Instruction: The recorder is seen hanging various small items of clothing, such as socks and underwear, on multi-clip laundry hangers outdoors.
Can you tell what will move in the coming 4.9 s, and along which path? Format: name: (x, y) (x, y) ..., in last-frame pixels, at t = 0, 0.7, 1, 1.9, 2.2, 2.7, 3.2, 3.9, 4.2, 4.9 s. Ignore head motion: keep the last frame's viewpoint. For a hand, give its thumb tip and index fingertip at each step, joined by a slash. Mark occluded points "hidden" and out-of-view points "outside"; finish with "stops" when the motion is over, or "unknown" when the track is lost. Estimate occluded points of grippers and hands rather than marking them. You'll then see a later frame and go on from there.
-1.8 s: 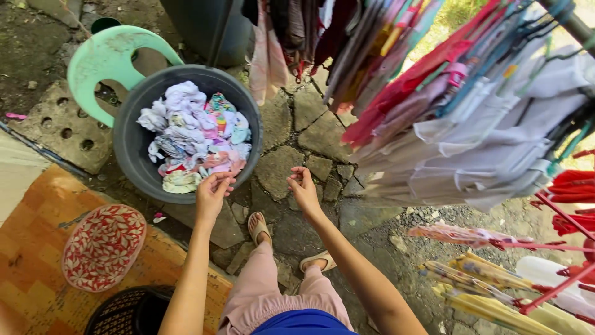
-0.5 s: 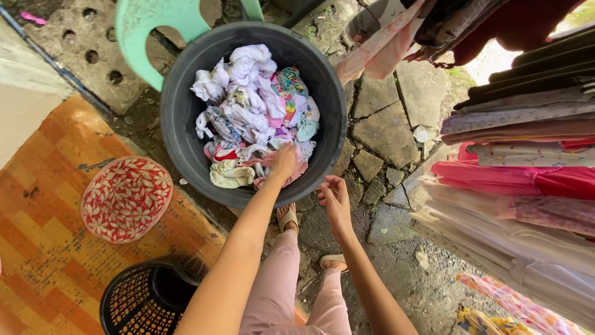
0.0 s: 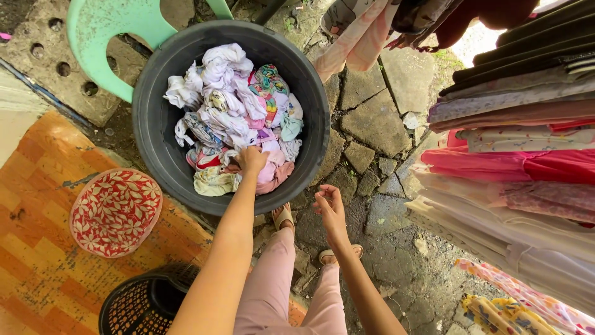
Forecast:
plain lavender underwear: (269, 154) (319, 212) (386, 261) (494, 292) outside outside outside outside outside outside
left hand: (270, 155)/(259, 152) (289, 181)/(302, 174) (359, 231)/(369, 206) (457, 276)/(458, 246) (527, 318)/(548, 297) outside outside outside outside outside
right hand: (318, 195)/(320, 188) (377, 205)/(350, 176) (418, 218)/(403, 222) (501, 253)/(485, 260) outside/(551, 309) outside outside outside outside outside

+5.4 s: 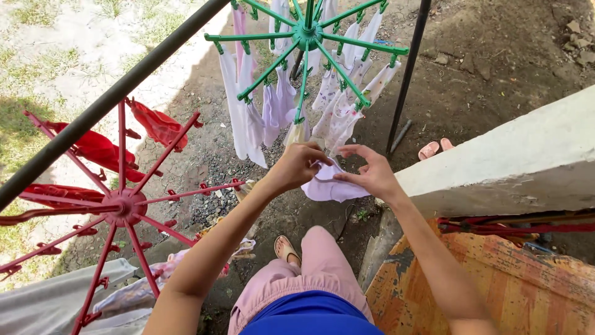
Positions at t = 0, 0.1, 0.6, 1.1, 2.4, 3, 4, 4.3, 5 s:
plain lavender underwear: (332, 186) (329, 179) (348, 139) (327, 99) (313, 81) (279, 59) hidden hidden hidden
green round clip hanger: (308, 34) (308, 34) (308, 34) (308, 34) (326, 48) (305, 15) hidden hidden hidden
left hand: (317, 168)/(333, 162) (325, 164)/(335, 161) (321, 124)/(322, 119) (285, 51)/(284, 44) (294, 70)/(290, 64) (257, 94)/(249, 82) outside outside outside
right hand: (337, 175)/(338, 149) (332, 174)/(333, 144) (353, 131)/(350, 125) (329, 100)/(333, 100) (298, 69)/(296, 62) (328, 117)/(329, 118) outside outside outside

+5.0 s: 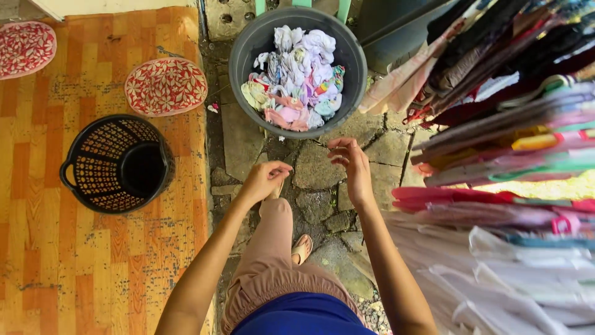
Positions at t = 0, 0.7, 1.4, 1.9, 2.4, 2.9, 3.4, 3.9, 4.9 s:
white underwear with blue print: (275, 70) (275, 70) (277, 62) (350, 63) (409, 108) (446, 149) (444, 177) (433, 225) (422, 290)
left hand: (287, 175)/(290, 169) (277, 77)/(276, 79) (281, 68)/(277, 68) (346, 63)/(349, 59) (400, 123)/(400, 86) (420, 179)/(440, 161) (426, 188)/(441, 177) (436, 220)/(447, 217) (422, 266)/(437, 276)
right hand: (355, 142)/(333, 144) (323, 60)/(307, 68) (317, 63)/(308, 67) (370, 83)/(341, 77) (405, 100)/(413, 102) (450, 121)/(434, 140) (472, 164)/(440, 171) (457, 226)/(449, 224) (412, 317)/(443, 300)

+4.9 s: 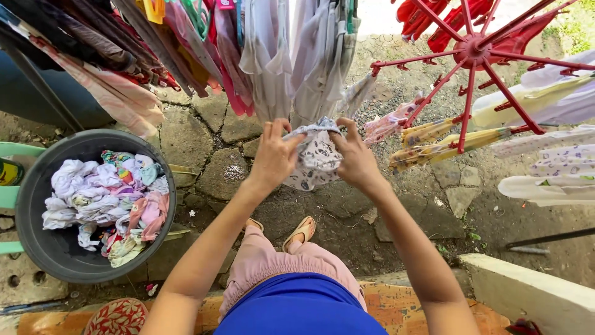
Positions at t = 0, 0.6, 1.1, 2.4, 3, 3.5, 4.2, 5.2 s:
white underwear with blue print: (316, 154) (304, 169) (323, 170) (356, 173) (377, 188) (433, 196) (575, 221) outside
left hand: (295, 150)/(304, 138) (331, 164)/(328, 160) (342, 172)/(332, 170) (352, 166)/(371, 168) (373, 173)/(387, 167) (384, 172)/(375, 157) (537, 214)/(578, 200) outside
right hand: (346, 160)/(329, 131) (278, 213)/(272, 206) (356, 174)/(342, 172) (343, 175)/(339, 187) (350, 196)/(335, 196) (520, 213)/(478, 189) outside outside

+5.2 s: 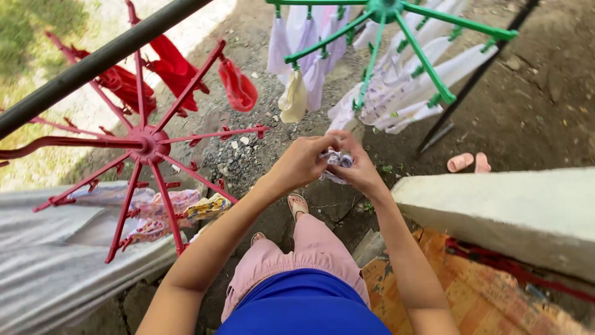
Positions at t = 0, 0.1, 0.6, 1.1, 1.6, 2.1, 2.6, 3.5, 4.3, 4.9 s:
white underwear with blue print: (337, 163) (331, 161) (299, 139) (268, 150) (261, 165) (266, 150) (264, 160) (285, 142) (284, 144) (240, 149)
red round clip hanger: (147, 144) (147, 144) (147, 144) (159, 157) (163, 153) (167, 149) (169, 151) (154, 154) (159, 154) (149, 170)
left hand: (326, 157)/(337, 146) (325, 150)/(331, 136) (256, 145)/(256, 118) (234, 154)/(239, 140) (242, 148)/(239, 137) (240, 143)/(242, 136) (242, 140)/(244, 132) (274, 150)/(266, 132) (265, 143)/(266, 141) (227, 172)/(214, 157)
right hand: (328, 166)/(334, 139) (326, 158)/(322, 152) (293, 126)/(296, 124) (256, 138)/(256, 137) (253, 141)/(251, 139) (257, 134)/(258, 131) (259, 130)/(259, 130) (292, 141)/(287, 126) (279, 135)/(278, 121) (262, 127)/(260, 114)

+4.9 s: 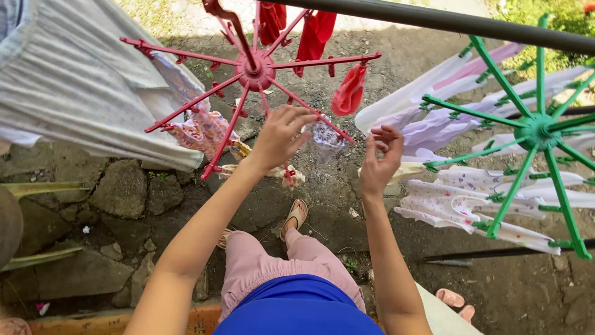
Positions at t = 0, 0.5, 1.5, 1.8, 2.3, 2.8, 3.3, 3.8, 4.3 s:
left hand: (310, 137)/(317, 117) (84, 197)/(81, 189) outside outside outside (24, 288)/(24, 290) outside outside outside
right hand: (370, 136)/(379, 127) (174, 158)/(174, 146) outside outside outside outside outside outside outside

